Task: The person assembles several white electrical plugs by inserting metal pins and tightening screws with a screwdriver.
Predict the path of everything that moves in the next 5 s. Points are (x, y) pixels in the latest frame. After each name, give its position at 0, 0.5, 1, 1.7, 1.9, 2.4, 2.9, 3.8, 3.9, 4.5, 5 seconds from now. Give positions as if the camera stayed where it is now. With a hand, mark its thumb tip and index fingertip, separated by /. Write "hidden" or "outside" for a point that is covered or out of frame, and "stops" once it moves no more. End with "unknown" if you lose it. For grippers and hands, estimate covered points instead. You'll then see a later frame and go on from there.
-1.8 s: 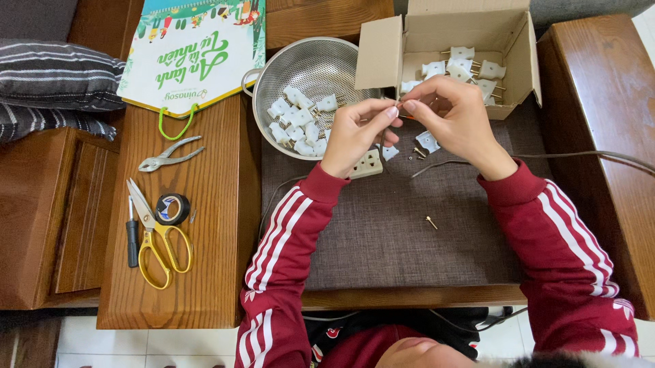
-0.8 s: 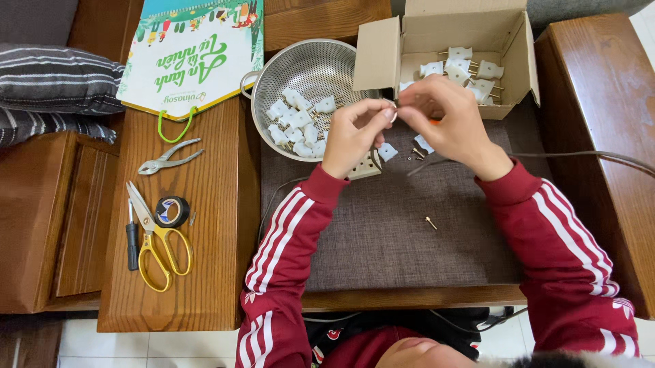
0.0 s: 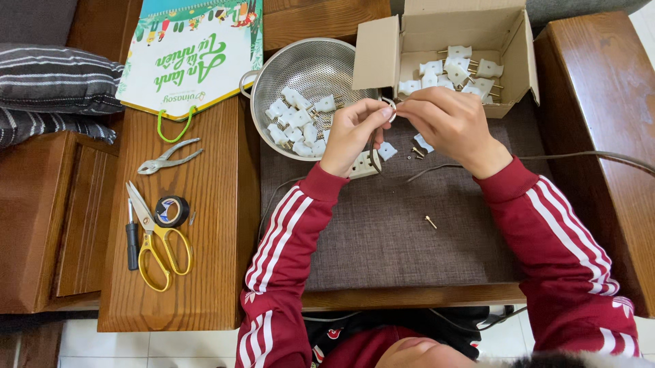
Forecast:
brown electrical cable: (524, 158) (523, 158) (524, 156) (523, 155) (522, 155) (521, 155) (523, 154) (522, 154) (521, 154) (520, 154) (520, 144)
right hand: (402, 104)/(402, 107) (404, 101)/(404, 110) (399, 107)/(398, 106) (405, 103)/(404, 112) (404, 104)/(402, 104) (409, 102)/(406, 108) (402, 107)/(403, 108) (402, 107)/(400, 109) (403, 106)/(401, 107) (405, 98)/(401, 115) (412, 91)/(408, 94)

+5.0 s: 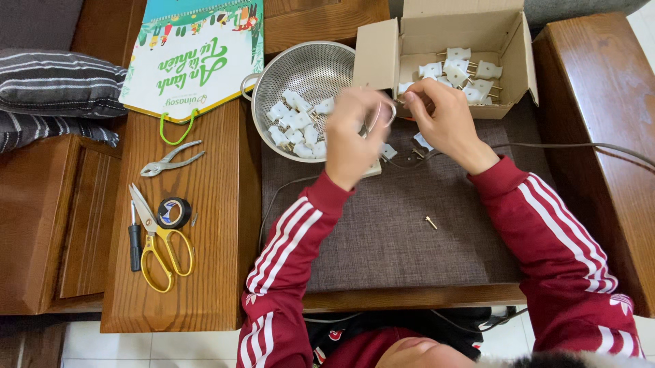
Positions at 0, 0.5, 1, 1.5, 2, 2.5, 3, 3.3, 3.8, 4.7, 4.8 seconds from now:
left hand: (384, 104)/(391, 104) (421, 233)/(431, 225) (401, 217)/(403, 215) (384, 255)/(384, 255) (294, 252)/(296, 254) (299, 254)/(301, 254) stops
right hand: (410, 93)/(407, 96) (415, 96)/(411, 95) (420, 155)/(421, 152) (412, 184)/(409, 178) (355, 347)/(329, 311) (382, 224)/(381, 184) (386, 215)/(383, 193) (394, 207)/(398, 181) (396, 206)/(396, 183) (380, 264)/(402, 272) (386, 294)/(396, 290)

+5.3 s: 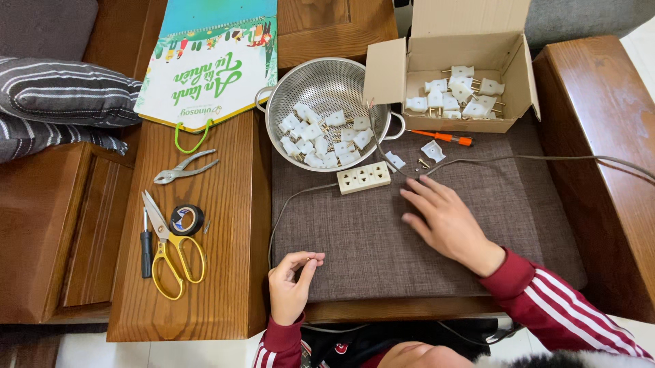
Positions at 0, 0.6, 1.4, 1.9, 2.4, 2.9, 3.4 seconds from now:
left hand: (314, 261)/(315, 259) (314, 260)/(317, 257) (315, 260)/(317, 257) (315, 261)/(316, 257) (315, 260)/(317, 258) (320, 257)/(320, 254) (343, 260)/(345, 257)
right hand: (404, 219)/(402, 192) (380, 287)/(374, 236) (427, 288)/(409, 269) outside/(445, 342) (437, 342)/(421, 353) (454, 110)/(447, 105) (436, 133)/(434, 127)

